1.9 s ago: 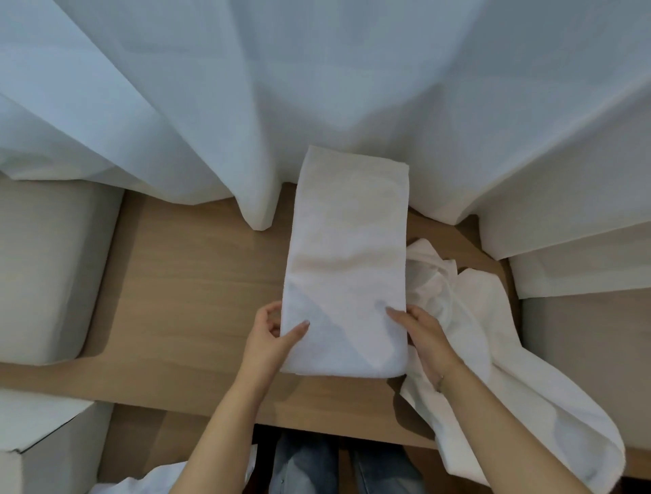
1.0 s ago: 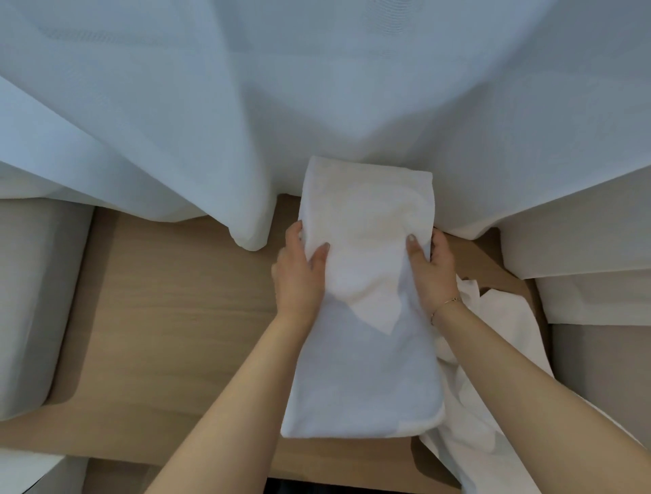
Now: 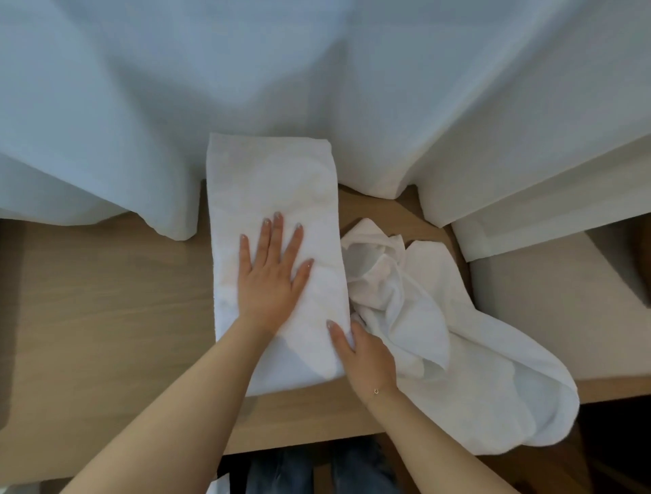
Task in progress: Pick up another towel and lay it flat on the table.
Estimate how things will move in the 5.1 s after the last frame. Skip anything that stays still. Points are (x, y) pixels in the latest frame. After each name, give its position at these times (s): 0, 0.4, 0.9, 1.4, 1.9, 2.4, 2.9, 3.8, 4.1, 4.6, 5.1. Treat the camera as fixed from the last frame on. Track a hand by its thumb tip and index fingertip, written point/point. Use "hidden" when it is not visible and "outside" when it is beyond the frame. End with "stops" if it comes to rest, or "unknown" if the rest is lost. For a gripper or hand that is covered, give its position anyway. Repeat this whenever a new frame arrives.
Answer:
folded white towel: (277, 261) (282, 274) (282, 274) (282, 274) (282, 274) (282, 274) (282, 274) hidden hidden hidden hidden
loose white towel: (392, 297) (392, 297) (396, 306) (426, 302) (565, 289) hidden hidden hidden hidden hidden hidden
left hand: (305, 261)/(293, 225) (391, 309)/(385, 269) (413, 342)/(414, 301) (417, 303)/(424, 300) (560, 243)/(550, 230) unknown
right hand: (330, 323)/(340, 338) (425, 345)/(435, 315) (470, 350)/(466, 315) (471, 361)/(459, 325) (489, 432)/(508, 374) unknown

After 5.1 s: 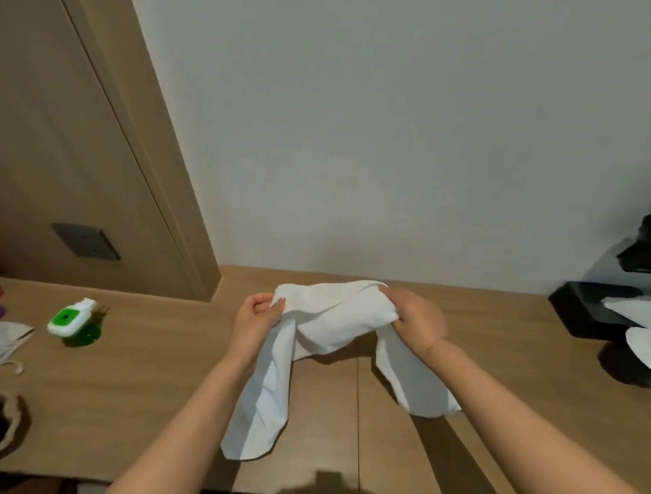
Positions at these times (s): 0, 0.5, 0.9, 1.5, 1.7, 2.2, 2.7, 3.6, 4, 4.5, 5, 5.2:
loose white towel: (334, 316) (341, 310) (343, 307) (355, 333) (389, 369) (420, 378) (420, 368) (426, 364) (423, 333) (445, 398) (441, 416) (426, 411)
left hand: (287, 303)/(276, 297) (329, 320)/(314, 308) (321, 317)/(315, 303) (328, 331)/(326, 346) (352, 366)/(347, 389) (379, 366)/(371, 379) (349, 322)/(339, 339) (408, 372)/(380, 347) (363, 327)/(365, 332) (385, 428)/(388, 425) (494, 413)/(479, 385) (471, 411)/(460, 380)
right hand: (391, 310)/(378, 284) (364, 336)/(363, 309) (367, 324)/(366, 305) (386, 335)/(384, 333) (427, 378)/(415, 360) (472, 370)/(463, 353) (479, 341)/(485, 351) (483, 368)/(485, 359) (488, 318)/(489, 313) (509, 419)/(508, 408) (536, 430)/(527, 426) (543, 438)/(534, 429)

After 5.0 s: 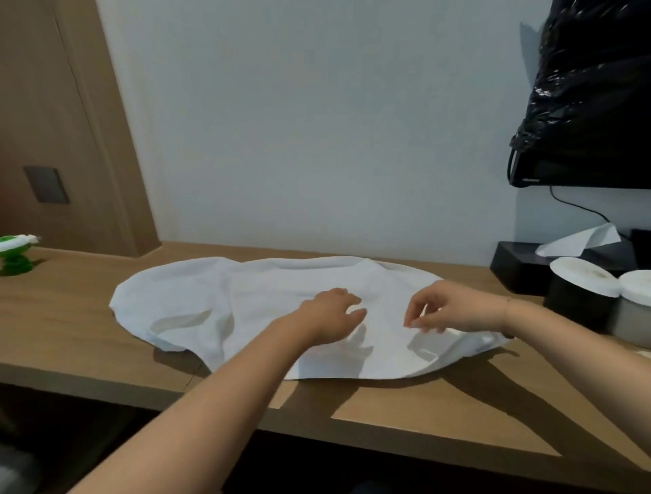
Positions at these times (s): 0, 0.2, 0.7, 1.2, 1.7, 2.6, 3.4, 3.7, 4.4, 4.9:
loose white towel: (300, 311) (294, 318) (287, 321) (285, 329) (293, 325) (285, 322) (309, 322) (300, 318) (293, 321) (300, 321)
left hand: (362, 310)/(359, 295) (355, 331)/(353, 308) (378, 305)/(377, 289) (376, 334)/(375, 307) (392, 319)/(385, 298) (357, 318)/(363, 305) (183, 310)/(173, 298) (90, 289)/(93, 293) (158, 321)/(154, 305) (129, 315)/(130, 310)
right hand: (408, 324)/(402, 324) (427, 344)/(422, 341) (423, 315)/(426, 322) (428, 284)/(440, 271) (442, 321)/(446, 297) (444, 326)/(455, 305) (208, 323)/(216, 299) (212, 321)/(222, 295) (213, 319)/(224, 294) (220, 303)/(226, 297)

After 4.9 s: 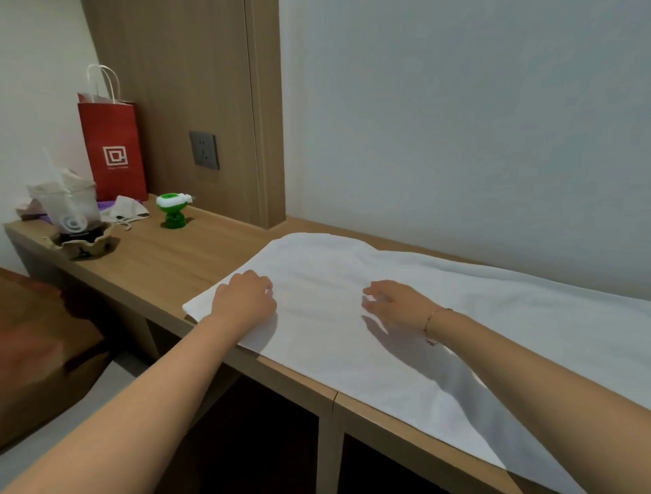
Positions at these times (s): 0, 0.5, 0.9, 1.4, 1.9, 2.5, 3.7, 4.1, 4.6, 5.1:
loose white towel: (453, 341) (427, 316) (430, 310) (436, 310) (437, 321) (469, 310) (443, 356) (448, 357) (439, 361) (436, 362)
left hand: (271, 290)/(269, 285) (317, 223)/(314, 226) (332, 236)/(324, 237) (318, 219)/(320, 213) (305, 223)/(302, 228) (288, 199)/(290, 194) (219, 285)/(219, 267) (215, 293)/(200, 302) (203, 291)/(195, 295) (215, 282)/(206, 289)
right hand: (363, 300)/(364, 292) (370, 254)/(368, 259) (382, 248)/(379, 254) (395, 250)/(404, 249) (401, 243)/(406, 242) (423, 212)/(419, 217) (365, 357)/(344, 340) (396, 361)/(378, 353) (380, 374)/(356, 374) (381, 393)/(351, 383)

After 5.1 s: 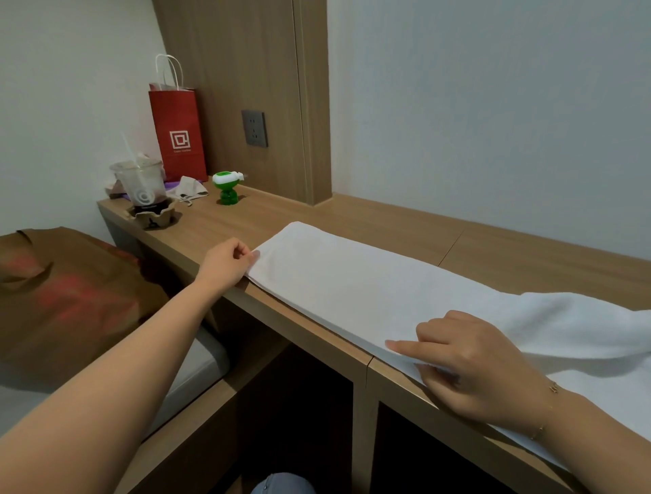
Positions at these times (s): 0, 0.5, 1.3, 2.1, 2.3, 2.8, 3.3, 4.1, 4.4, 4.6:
loose white towel: (488, 341) (501, 341) (471, 323) (468, 315) (483, 319) (519, 323) (491, 319) (478, 312) (498, 326) (514, 333)
left hand: (259, 250)/(250, 256) (267, 258)/(261, 234) (428, 288)/(430, 267) outside/(643, 263) (644, 266)/(628, 273) outside outside (573, 332)/(590, 326) outside/(622, 387) outside/(634, 418)
right hand: (420, 366)/(388, 352) (411, 371)/(383, 354) (614, 389)/(570, 335) outside outside outside outside outside outside outside

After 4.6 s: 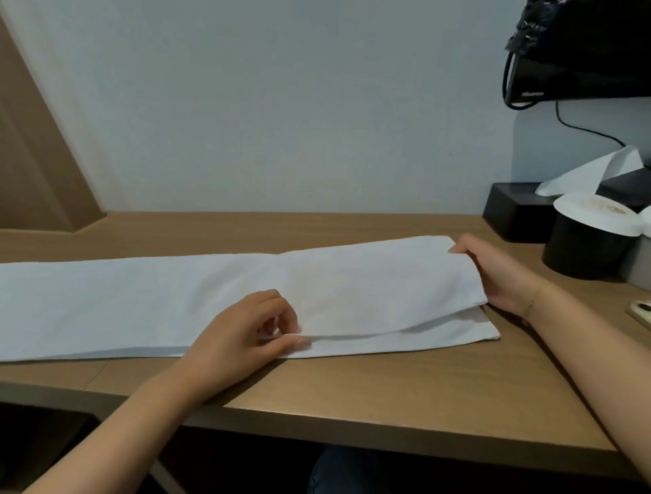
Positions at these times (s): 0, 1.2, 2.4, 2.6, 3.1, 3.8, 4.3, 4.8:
left hand: (310, 341)/(294, 334) (308, 350)/(285, 344) (297, 349)/(297, 351) (306, 302)/(295, 336) (312, 275)/(308, 252) (216, 255)/(217, 249) (228, 257)/(236, 256) (247, 263)/(240, 245)
right hand: (446, 250)/(450, 257) (447, 283)/(442, 289) (455, 289)/(466, 263) (459, 299)/(469, 263) (358, 264)/(350, 260) (408, 266)/(426, 242) (243, 274)/(253, 251) (409, 261)/(426, 242)

